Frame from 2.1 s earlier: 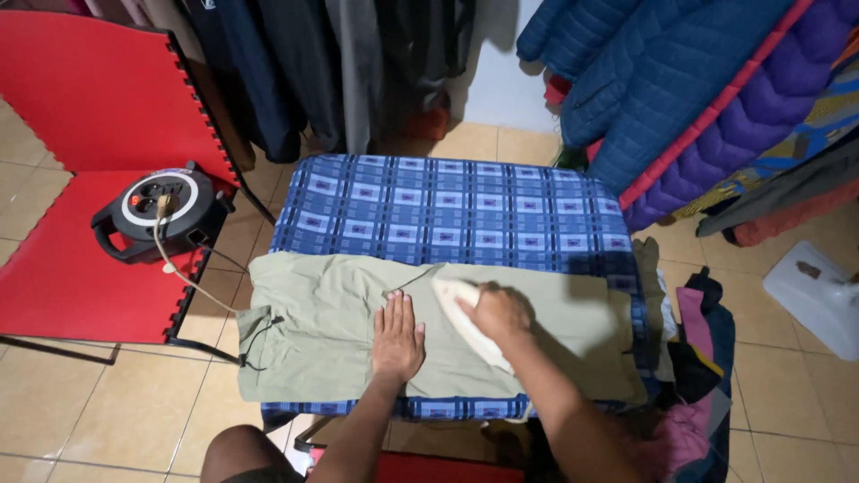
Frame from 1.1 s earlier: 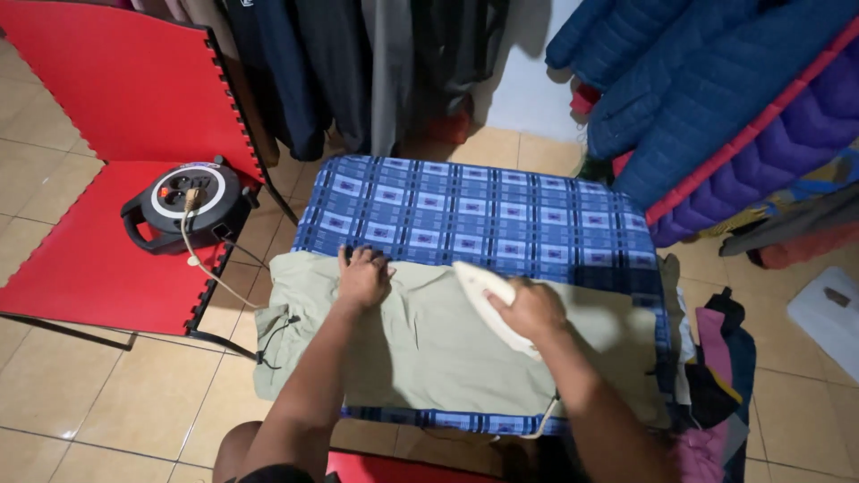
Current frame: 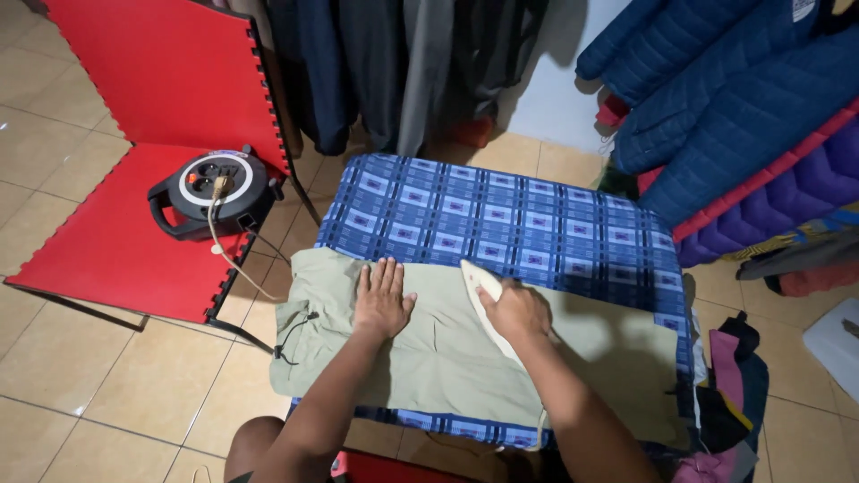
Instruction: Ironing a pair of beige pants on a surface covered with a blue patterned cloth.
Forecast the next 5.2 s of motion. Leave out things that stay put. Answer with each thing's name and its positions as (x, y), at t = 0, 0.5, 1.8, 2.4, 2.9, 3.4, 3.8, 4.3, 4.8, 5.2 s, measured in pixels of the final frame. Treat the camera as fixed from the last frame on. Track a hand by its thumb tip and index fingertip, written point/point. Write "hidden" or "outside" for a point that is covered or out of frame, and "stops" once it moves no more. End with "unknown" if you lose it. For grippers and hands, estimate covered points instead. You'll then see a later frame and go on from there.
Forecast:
cream clothes iron: (495, 311) (461, 307) (647, 357) (550, 370) (621, 375) (641, 379) (633, 410) (710, 409) (630, 342) (608, 347)
beige pants: (467, 345) (467, 345) (467, 345) (467, 345) (467, 345) (467, 345) (464, 348) (460, 342) (471, 310) (471, 310)
left hand: (416, 294)/(399, 268) (408, 295)/(390, 267) (407, 294)/(391, 262) (476, 367)/(453, 327) (478, 369)/(455, 329) (470, 346)/(455, 314) (481, 294)/(463, 280) (555, 303)/(544, 294) (523, 313)/(505, 278) (519, 320)/(495, 289)
right hand: (476, 287)/(504, 296) (442, 281)/(471, 286) (644, 321)/(661, 345) (542, 332)/(571, 343) (616, 340)/(640, 364) (640, 354)/(660, 366) (624, 387)/(647, 397) (723, 384)/(716, 409) (625, 323)/(643, 338) (599, 310)/(623, 327)

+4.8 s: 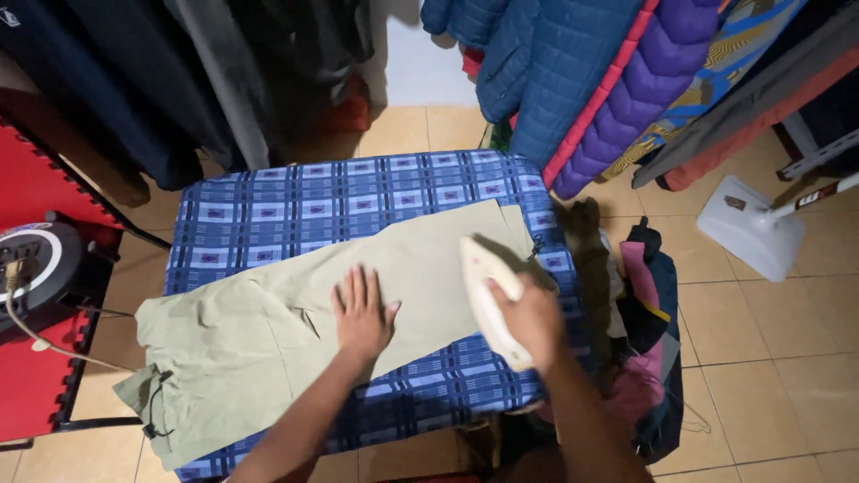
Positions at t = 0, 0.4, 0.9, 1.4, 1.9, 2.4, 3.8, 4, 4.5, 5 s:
cream clothes iron: (498, 302) (491, 308) (525, 306) (387, 338) (370, 364) (364, 362) (284, 404) (270, 380) (255, 386) (224, 410)
left hand: (399, 303)/(373, 273) (398, 312)/(371, 286) (324, 345)/(303, 314) (267, 377)/(245, 347) (238, 395)/(219, 365) (236, 393)/(218, 363) (189, 413)/(168, 412) (182, 406)/(179, 410) (162, 409)/(166, 411) (199, 415)/(188, 420)
right hand: (486, 286)/(512, 293) (472, 277)/(503, 283) (521, 278)/(546, 293) (377, 340)/(397, 315) (367, 379)/(381, 352) (357, 375)/(376, 352) (258, 410)/(293, 378) (237, 375)/(277, 355) (223, 383)/(265, 361) (195, 415)/(241, 385)

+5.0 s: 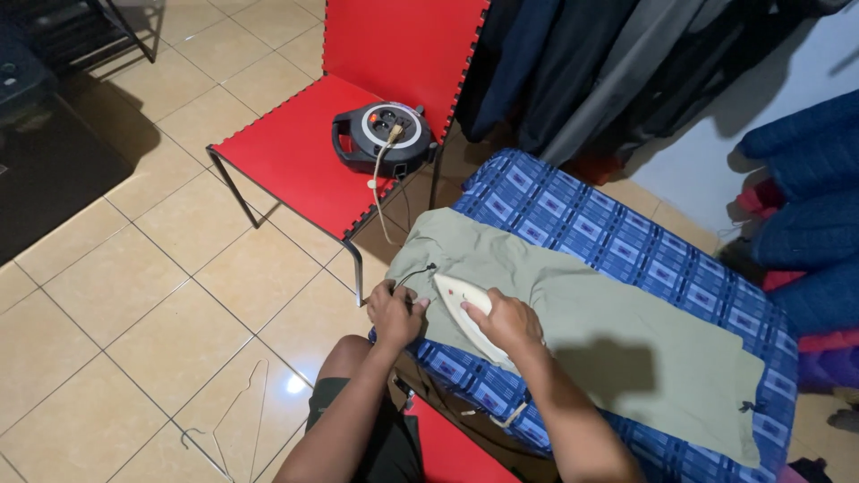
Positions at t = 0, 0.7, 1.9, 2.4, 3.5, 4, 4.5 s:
cream clothes iron: (475, 317) (487, 310) (476, 328) (475, 335) (500, 304) (534, 286) (500, 265)
left hand: (425, 302)/(412, 299) (418, 302)/(412, 312) (423, 277)/(418, 284) (421, 275)/(418, 286) (447, 305)/(428, 273) stops
right hand: (465, 305)/(489, 309) (473, 286)/(499, 297) (466, 327)/(487, 321) (468, 343)/(487, 331) (489, 295)/(511, 294) (525, 260)/(548, 271) (489, 236)/(512, 246)

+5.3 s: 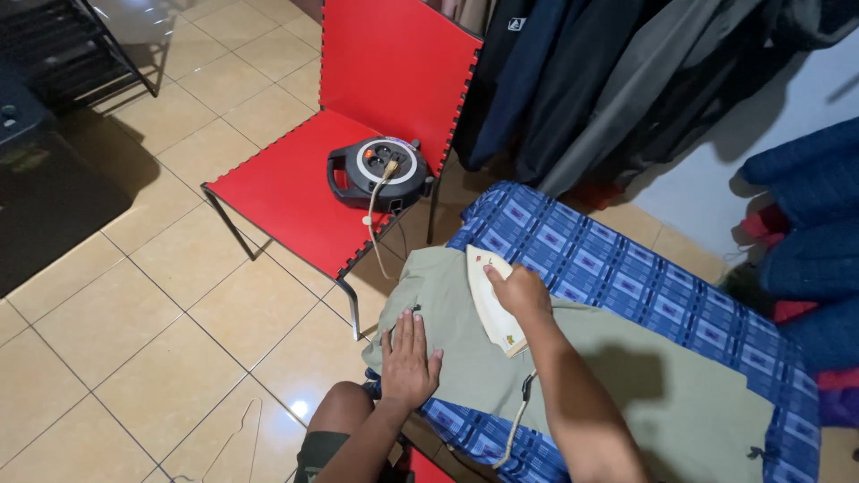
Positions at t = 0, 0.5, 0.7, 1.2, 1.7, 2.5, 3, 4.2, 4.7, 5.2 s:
cream clothes iron: (497, 299) (504, 295) (505, 293) (514, 306) (492, 344) (507, 317) (508, 317) (489, 309) (509, 298) (568, 395)
right hand: (488, 265)/(513, 273) (500, 260)/(521, 276) (496, 263)/(516, 276) (508, 271)/(531, 286) (478, 319)/(506, 326) (498, 281)/(523, 289) (499, 282)/(523, 293) (478, 292)/(504, 296) (495, 274)/(522, 283) (563, 361)/(590, 378)

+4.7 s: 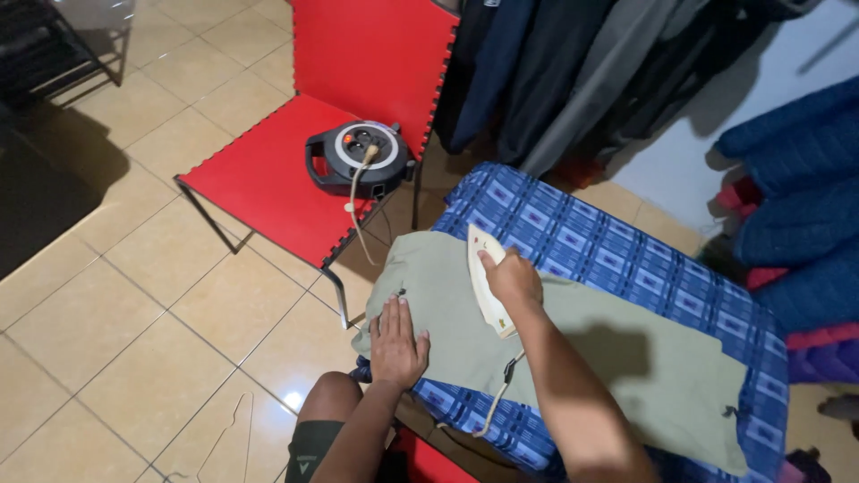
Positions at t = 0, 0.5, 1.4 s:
cream clothes iron: (494, 279) (554, 370) (675, 438)
right hand: (479, 256)/(506, 264) (548, 338)/(574, 353) (699, 424)/(687, 433)

